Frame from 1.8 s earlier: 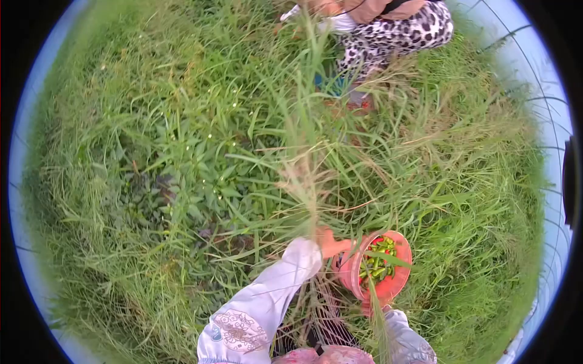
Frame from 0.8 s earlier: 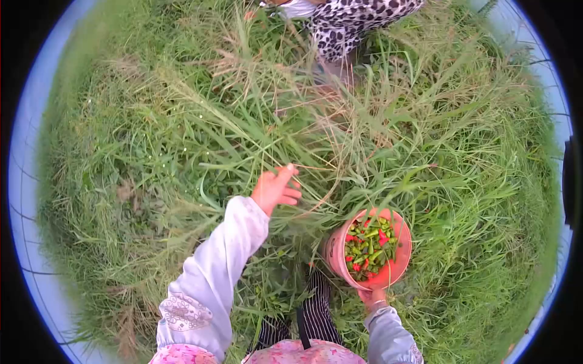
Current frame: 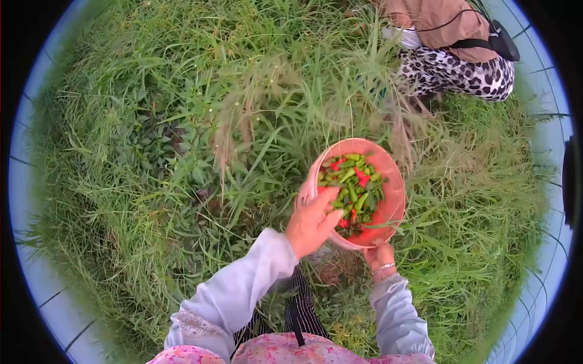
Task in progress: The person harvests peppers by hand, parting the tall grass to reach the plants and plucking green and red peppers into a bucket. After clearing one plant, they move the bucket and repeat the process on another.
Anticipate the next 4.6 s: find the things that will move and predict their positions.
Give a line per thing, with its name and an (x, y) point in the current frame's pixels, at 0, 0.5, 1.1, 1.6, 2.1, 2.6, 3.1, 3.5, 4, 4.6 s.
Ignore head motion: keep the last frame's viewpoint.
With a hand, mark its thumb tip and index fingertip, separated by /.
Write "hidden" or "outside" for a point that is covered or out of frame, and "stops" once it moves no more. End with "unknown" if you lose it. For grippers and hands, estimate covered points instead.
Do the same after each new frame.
pink plastic bucket: (353, 194) (346, 160) stops
left hand: (339, 214)/(336, 191) (273, 284)/(270, 281) (269, 258)/(268, 255) (209, 217)/(204, 205) (179, 264)/(180, 260) (200, 271)/(199, 266) (179, 228)/(180, 226) (169, 206)/(168, 202) (174, 246)/(176, 243) (183, 250)/(182, 244)
right hand: (374, 238)/(374, 234) (340, 194)/(337, 193) (341, 194)/(337, 200) (265, 236)/(264, 234) (192, 239)/(194, 237) (200, 217)/(201, 206) (194, 252)/(191, 249) (194, 259)/(192, 255) (181, 219)/(178, 215) (180, 228)/(177, 223)

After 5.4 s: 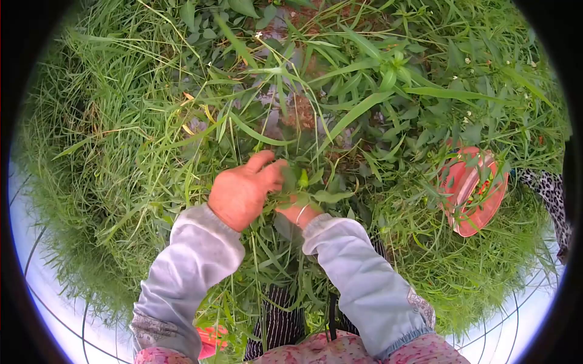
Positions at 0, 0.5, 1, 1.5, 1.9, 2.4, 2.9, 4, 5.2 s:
handful of green peppers: hidden hidden hidden hidden hidden hidden (223, 110) hidden (268, 179)
left hand: (268, 187)/(282, 167) (272, 214)/(273, 203) (249, 239)/(239, 235) (264, 134)/(264, 131) (232, 100)/(233, 98) (234, 106)/(229, 104) (234, 116)/(233, 106) (228, 109)/(224, 97) (284, 180)/(279, 164)
right hand: (266, 202)/(260, 180) (264, 206)/(258, 191) (269, 206)/(261, 189) (277, 213)/(268, 186) (275, 232)/(257, 205) (274, 229)/(264, 199) (277, 229)/(269, 199) (273, 240)/(266, 222) (329, 191)/(332, 166)

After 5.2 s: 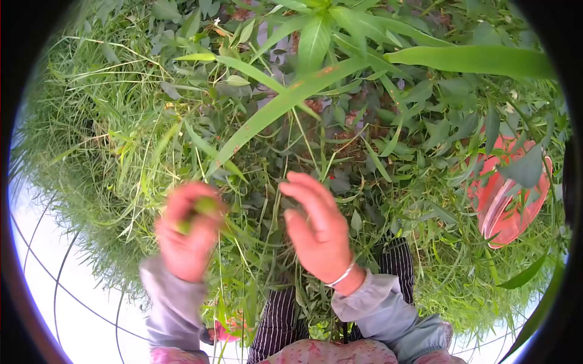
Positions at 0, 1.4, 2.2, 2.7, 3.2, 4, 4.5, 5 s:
handful of green peppers: (195, 215) (331, 208) (321, 212) (321, 211) (316, 209) (338, 242) hidden hidden
left hand: (215, 214)/(212, 193) (213, 85)/(211, 78) (239, 72)/(238, 71) (237, 74)/(237, 74) (235, 122)/(244, 126) (188, 170)/(200, 159) (201, 165)/(213, 153) (207, 161)/(213, 170)
right hand: (291, 216)/(292, 184) (340, 194)/(328, 182) (329, 201)/(315, 189) (328, 200)/(316, 190) (321, 195)/(310, 187) (347, 221)/(337, 212) (526, 234)/(520, 222) (249, 202)/(245, 176)

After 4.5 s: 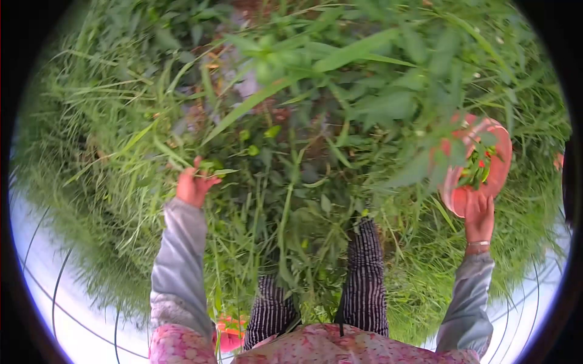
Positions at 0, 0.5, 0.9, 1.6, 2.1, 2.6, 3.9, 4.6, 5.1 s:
handful of green peppers: hidden (211, 175) (213, 193) (235, 181) (222, 200) (279, 227) (271, 223) (273, 199) (269, 209)
left hand: (193, 165)/(202, 156) (199, 161)/(204, 168) (207, 156)/(213, 164) (193, 159)/(200, 172) (218, 169)/(217, 178) (230, 163)/(248, 130) (246, 178)/(248, 173) (230, 196)/(237, 187) (236, 194)/(238, 192)
right hand: (491, 197)/(483, 188) (235, 185)/(231, 165) (217, 201)/(221, 188) (228, 186)/(228, 169) (215, 209)/(226, 202) (265, 216)/(265, 216) (265, 207)/(258, 208) (257, 185)/(246, 170) (262, 192)/(255, 177)

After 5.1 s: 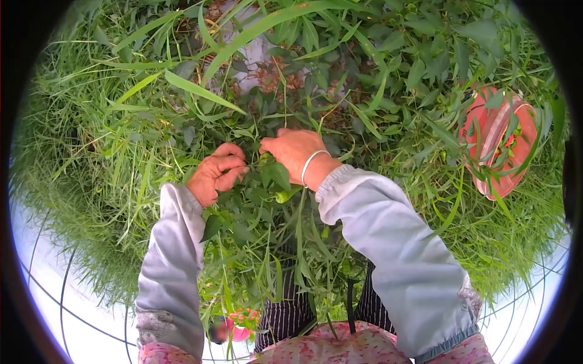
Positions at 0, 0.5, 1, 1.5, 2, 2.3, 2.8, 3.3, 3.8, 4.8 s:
handful of green peppers: (284, 193) (314, 156) (303, 170) (294, 162) (327, 145) (332, 150) (338, 162) (344, 174) (392, 217) hidden
left hand: (242, 175)/(244, 172) (238, 175)/(241, 169) (246, 174)/(242, 164) (256, 171)/(245, 170) (252, 169)/(247, 165) (244, 177)/(241, 144) (293, 179)/(290, 165) (307, 180)/(300, 174) (378, 214)/(380, 205) (335, 131)/(334, 124)
right hand: (275, 171)/(265, 153) (327, 132)/(314, 135) (310, 176)/(305, 155) (295, 173)/(298, 156) (326, 131)/(317, 128) (336, 134)/(325, 131) (347, 144)/(337, 142) (355, 161)/(340, 153) (406, 203)/(378, 198) (509, 202)/(504, 187)

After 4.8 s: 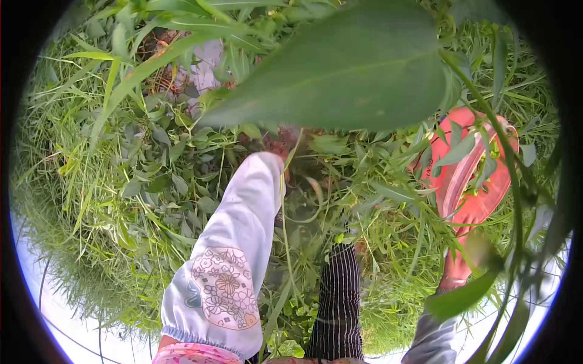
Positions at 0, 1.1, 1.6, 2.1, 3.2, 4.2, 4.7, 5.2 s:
left hand: (285, 162)/(285, 154) (269, 199)/(267, 188) (274, 190)/(266, 155) (312, 132)/(305, 107) (318, 128)/(316, 112) (392, 135)/(382, 124) (410, 92)/(406, 99) (361, 135)/(357, 132)
right hand: (482, 237)/(477, 219) (206, 172)/(204, 157) (375, 90)/(362, 68) (396, 121)/(392, 101) (337, 214)/(330, 196) (337, 212)/(332, 194) (335, 211)/(334, 191) (352, 206)/(362, 185)

